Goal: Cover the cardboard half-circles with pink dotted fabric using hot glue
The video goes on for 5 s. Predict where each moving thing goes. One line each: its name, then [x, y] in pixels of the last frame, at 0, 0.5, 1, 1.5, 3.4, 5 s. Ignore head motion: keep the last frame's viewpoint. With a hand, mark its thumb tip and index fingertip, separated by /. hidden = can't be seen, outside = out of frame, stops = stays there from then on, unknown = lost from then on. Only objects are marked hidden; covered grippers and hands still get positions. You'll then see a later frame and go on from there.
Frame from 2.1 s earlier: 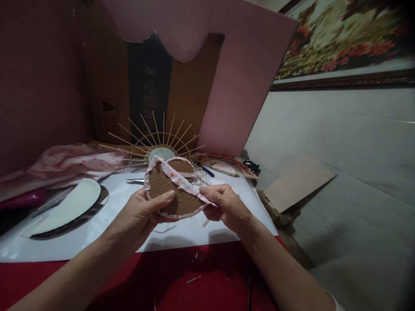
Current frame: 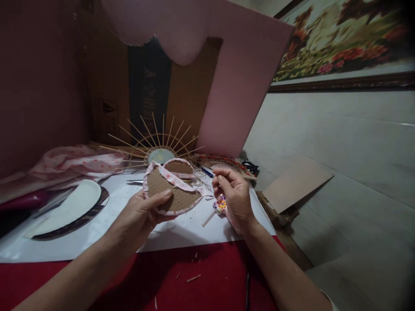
cardboard half-circle with pink dotted fabric: [170, 192] [176, 201] [187, 215] [187, 225] [184, 243] [184, 247]
floral patterned hot glue gun: [222, 206] [222, 206] [222, 206] [222, 206] [221, 237] [227, 239]
left hand: [176, 196]/[175, 182] [185, 201]/[181, 192] [195, 216]/[198, 208] [185, 195]/[188, 195] [188, 216]/[195, 215] [188, 214]/[197, 213]
right hand: [218, 176]/[215, 172] [215, 176]/[213, 174] [195, 191]/[189, 199] [187, 203]/[189, 209] [208, 244]/[204, 250] [212, 251]/[207, 249]

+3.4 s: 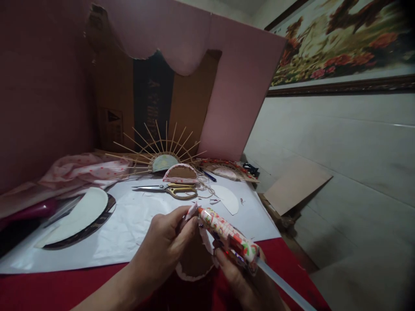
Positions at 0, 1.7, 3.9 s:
cardboard half-circle with pink dotted fabric: [196, 247] [196, 250] [200, 258]

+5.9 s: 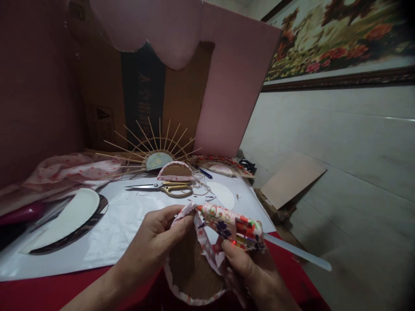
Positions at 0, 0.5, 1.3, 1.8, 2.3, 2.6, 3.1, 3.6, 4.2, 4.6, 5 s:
cardboard half-circle with pink dotted fabric: [193, 263] [189, 242] [176, 212] [191, 250] [190, 262] [191, 261] [194, 265] [196, 263] [197, 266] [198, 265] [202, 265]
floral patterned hot glue gun: [235, 228] [278, 212] [238, 205] [225, 203] [227, 200] stops
left hand: [198, 217]/[205, 215] [185, 199]/[191, 201] [162, 184]/[162, 180] [187, 204]/[192, 203] [201, 225]/[208, 230] [204, 226]/[210, 228] [203, 230]/[208, 236] [202, 230]/[206, 238] [203, 229]/[202, 245] [204, 227]/[204, 240] [204, 225]/[206, 235]
right hand: [223, 238]/[212, 246] [260, 222]/[249, 215] unknown

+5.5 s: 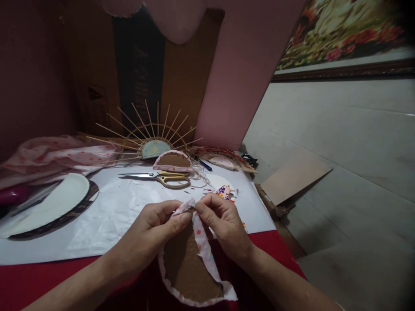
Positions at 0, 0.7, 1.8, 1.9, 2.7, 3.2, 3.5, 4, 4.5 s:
cardboard half-circle with pink dotted fabric: [190, 257] [187, 246] [186, 246] [185, 245] stops
left hand: [193, 215]/[201, 216] [190, 210]/[191, 220] [190, 210]/[193, 217] [190, 209]/[194, 213] [188, 206]/[192, 211] [187, 204]/[189, 210] [188, 209]/[188, 220] stops
right hand: [197, 202]/[200, 217] [203, 209]/[196, 213] [207, 194]/[206, 212] [206, 196]/[205, 209] [208, 201]/[204, 204] [198, 198]/[197, 201] [191, 213]/[186, 208] [191, 214]/[189, 209] [197, 212]/[188, 212]

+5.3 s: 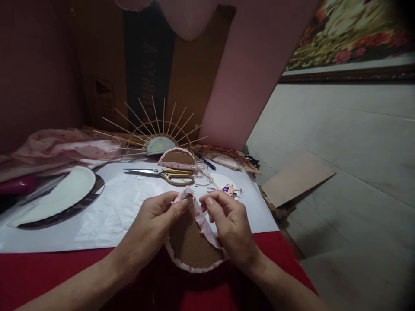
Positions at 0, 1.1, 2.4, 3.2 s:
cardboard half-circle with pink dotted fabric: [191, 236] [196, 238] [196, 237] [194, 226]
left hand: [194, 199]/[197, 210] [193, 210]/[196, 203] [201, 220]/[208, 213] [194, 206]/[195, 204]
right hand: [207, 199]/[201, 210] [198, 212]/[202, 224] [205, 204]/[202, 209] [242, 184]/[239, 190]

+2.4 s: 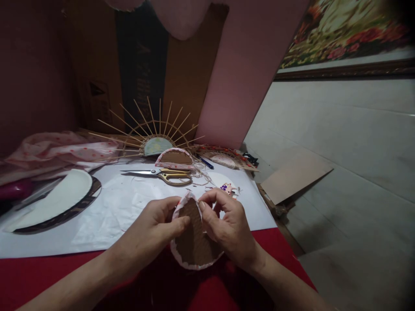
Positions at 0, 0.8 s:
cardboard half-circle with pink dotted fabric: [193, 236] [191, 225]
left hand: [197, 219]/[205, 212] [190, 205]/[192, 203]
right hand: [202, 203]/[199, 209] [239, 183]/[237, 189]

